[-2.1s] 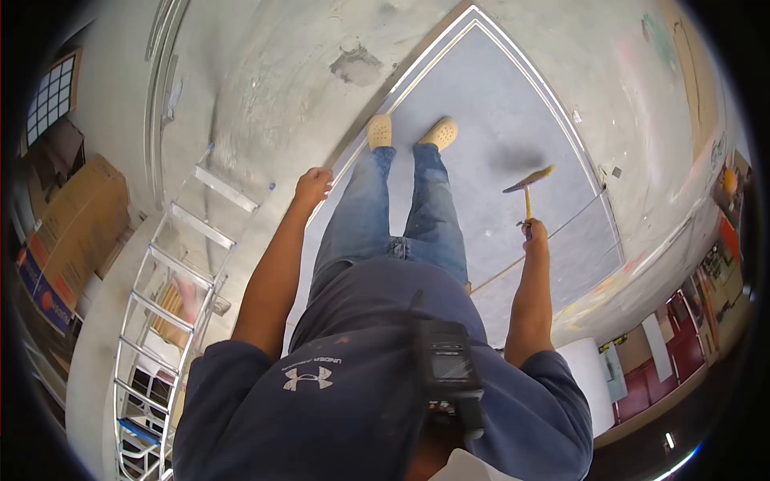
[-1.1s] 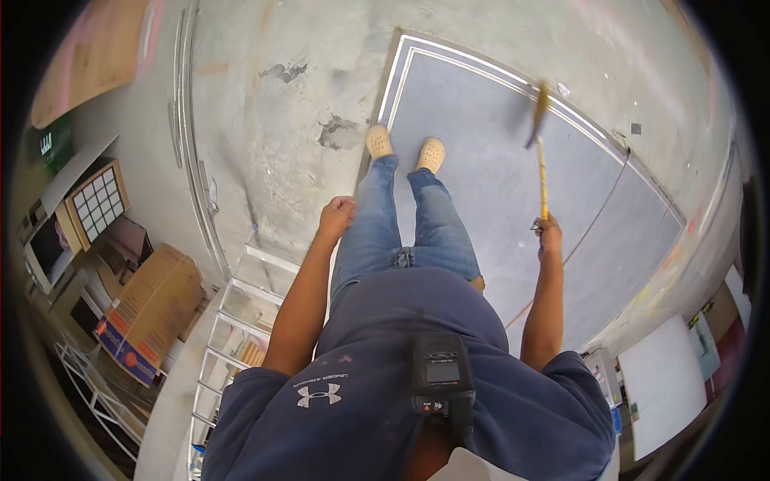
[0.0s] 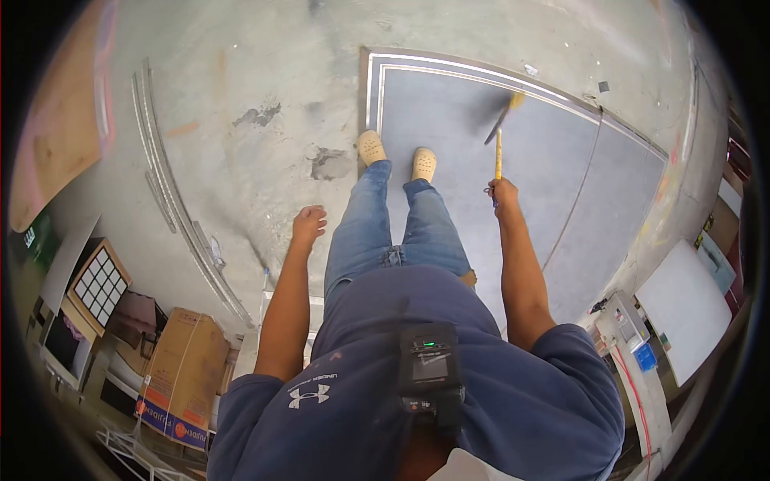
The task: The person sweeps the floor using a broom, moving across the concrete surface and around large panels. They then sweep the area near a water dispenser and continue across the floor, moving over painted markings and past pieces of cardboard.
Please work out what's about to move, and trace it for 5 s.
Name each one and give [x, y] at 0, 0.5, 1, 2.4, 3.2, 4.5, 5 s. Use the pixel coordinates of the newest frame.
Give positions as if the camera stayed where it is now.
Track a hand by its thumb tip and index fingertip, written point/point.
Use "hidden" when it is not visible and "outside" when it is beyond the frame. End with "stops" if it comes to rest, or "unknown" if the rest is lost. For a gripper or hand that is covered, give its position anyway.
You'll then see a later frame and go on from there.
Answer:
yellow-handled broom: [499, 142] [371, 99] [548, 231] [532, 257] [593, 201] [603, 252] [589, 243]
left hand: [320, 210]/[321, 208] [319, 200]/[319, 198] [350, 164]/[346, 163] [544, 88]/[528, 84] [603, 85]/[590, 77] [628, 191]/[622, 183] [647, 165]/[641, 159]
right hand: [487, 181]/[485, 180] [431, 173]/[426, 159] [536, 252]/[534, 252] [516, 259]/[512, 260] [562, 244]/[560, 237] [583, 270]/[581, 265] [585, 239]/[582, 240]

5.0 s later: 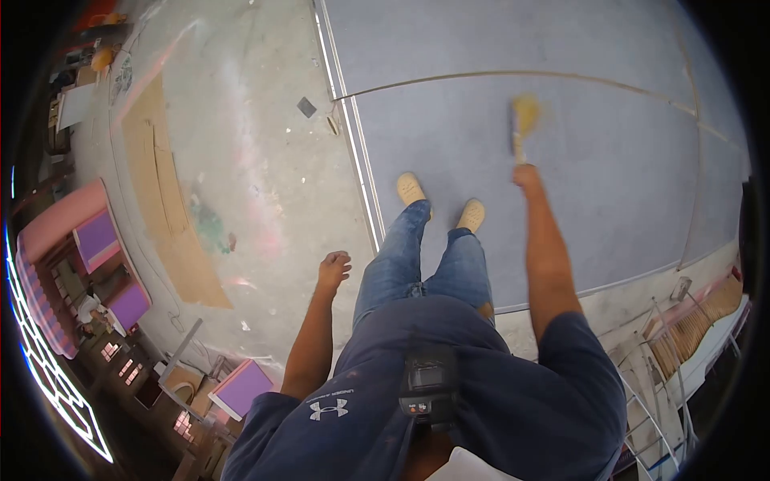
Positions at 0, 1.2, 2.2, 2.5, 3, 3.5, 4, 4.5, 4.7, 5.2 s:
yellow-handled broom: [520, 147] [644, 214] [669, 120] [606, 45] outside [623, 19] [675, 55] outside outside outside
left hand: [346, 257]/[347, 255] [489, 135]/[478, 136] [528, 69]/[520, 73] [501, 8]/[493, 14] outside outside outside outside outside outside
right hand: [514, 171]/[515, 178] [628, 227]/[627, 230] [656, 141]/[655, 142] [598, 58]/[596, 64] outside [641, 51]/[637, 51] [668, 61]/[669, 64] outside outside outside

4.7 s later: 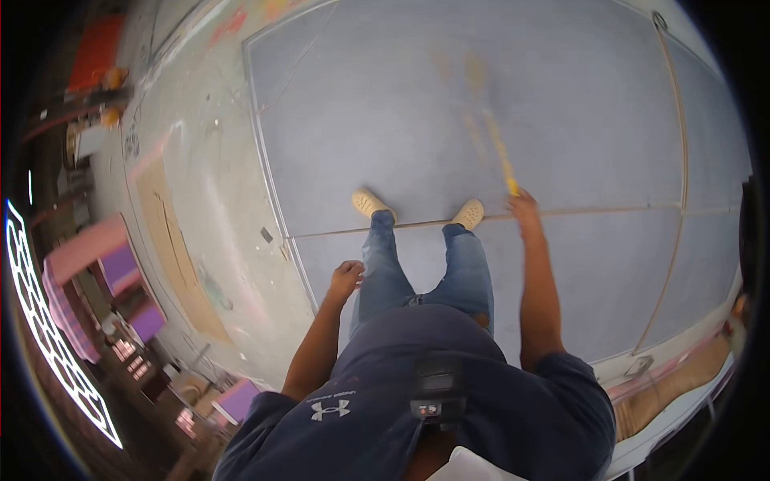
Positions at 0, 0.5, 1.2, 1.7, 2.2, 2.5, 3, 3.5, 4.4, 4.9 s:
yellow-handled broom: [494, 132] [344, 156] [243, 141] [216, 79] [183, 39] [248, 65] [173, 100] [289, 66] [290, 14] outside
left hand: [360, 266]/[361, 265] [291, 260]/[296, 258] [251, 259]/[258, 260] [199, 206]/[207, 208] [186, 187]/[193, 190] [172, 185]/[178, 187] [172, 186]/[178, 188] [165, 152]/[170, 154] [175, 66]/[179, 70] [182, 22]/[185, 26]
right hand: [508, 196]/[508, 188] [362, 184]/[363, 186] [276, 156]/[284, 150] [233, 90]/[238, 86] [195, 58]/[203, 56] [246, 88]/[247, 90] [185, 109]/[190, 108] [279, 95]/[280, 97] [255, 55]/[267, 52] outside

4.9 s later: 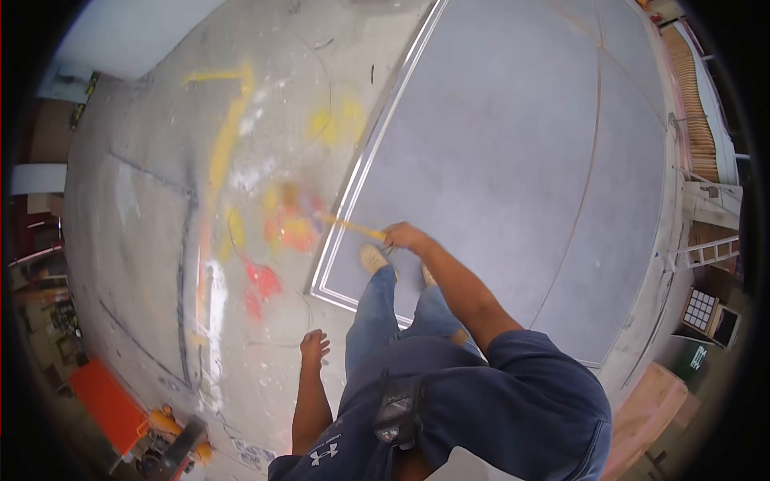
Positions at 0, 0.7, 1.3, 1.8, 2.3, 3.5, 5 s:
yellow-handled broom: [340, 222] [552, 279] [507, 145] [570, 163] [551, 124] [557, 95] outside
left hand: [319, 331]/[319, 330] [345, 226]/[342, 228] [442, 165]/[433, 169] [441, 139]/[432, 144] [418, 95]/[410, 102] [450, 17]/[443, 24] outside
right hand: [389, 243]/[387, 239] [536, 311]/[534, 312] [507, 171]/[504, 173] [570, 209]/[569, 205] [540, 132]/[539, 137] [547, 103]/[547, 105] outside

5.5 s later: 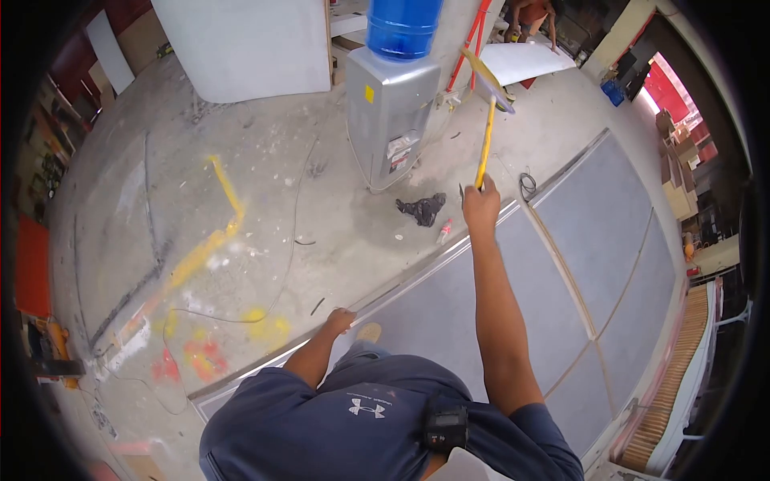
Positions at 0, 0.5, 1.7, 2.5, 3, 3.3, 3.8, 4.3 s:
yellow-handled broom: [490, 120] [455, 104] [453, 357] [485, 380] [520, 403] [501, 335] [534, 382] [525, 369]
left hand: [354, 315]/[352, 318] [333, 337]/[330, 341] [369, 305]/[363, 307] [379, 291]/[374, 293] [425, 346]/[414, 345] [456, 344]/[450, 346] [460, 344]/[453, 344] [471, 338]/[463, 338]
right hand: [471, 190]/[483, 177] [460, 193]/[471, 175] [457, 389]/[459, 391] [478, 412]/[475, 412] [503, 409]/[502, 411] [490, 361]/[489, 360] [517, 410]/[517, 408] [510, 380]/[506, 383]

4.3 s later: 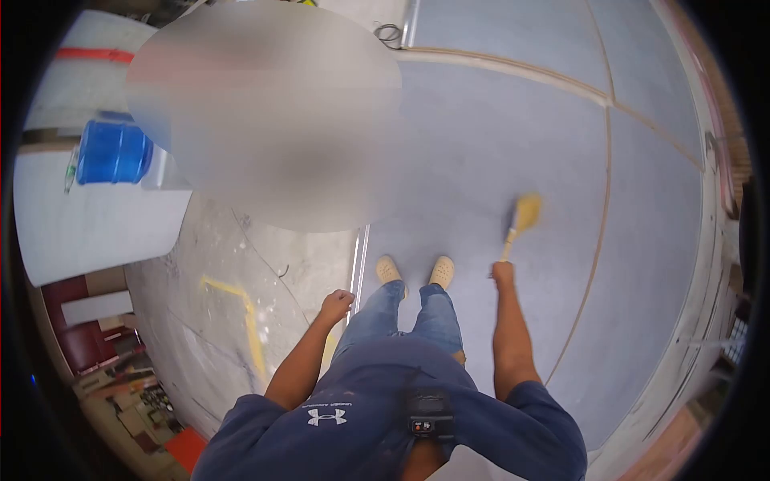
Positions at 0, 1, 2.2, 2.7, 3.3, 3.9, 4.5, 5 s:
yellow-handled broom: [510, 238] [321, 134] [274, 86] [296, 100] [295, 69] [258, 78] [280, 79] [289, 44]
small plastic bottle with red label: [351, 156] [351, 156] [351, 156] [351, 156] [351, 156] [299, 123] [297, 140] [297, 140]
left hand: [352, 297]/[351, 298] [278, 249]/[284, 251] [293, 194]/[301, 199] [298, 196]/[306, 202] [295, 188]/[303, 192] [284, 190]/[291, 194] [286, 204]/[294, 209] [277, 165]/[285, 171]
right hand: [497, 266]/[496, 270] [349, 148]/[350, 151] [303, 75]/[306, 75] [321, 77]/[325, 78] [328, 63]/[333, 64] [289, 76]/[292, 78] [305, 75]/[309, 77] [314, 44]/[318, 46]

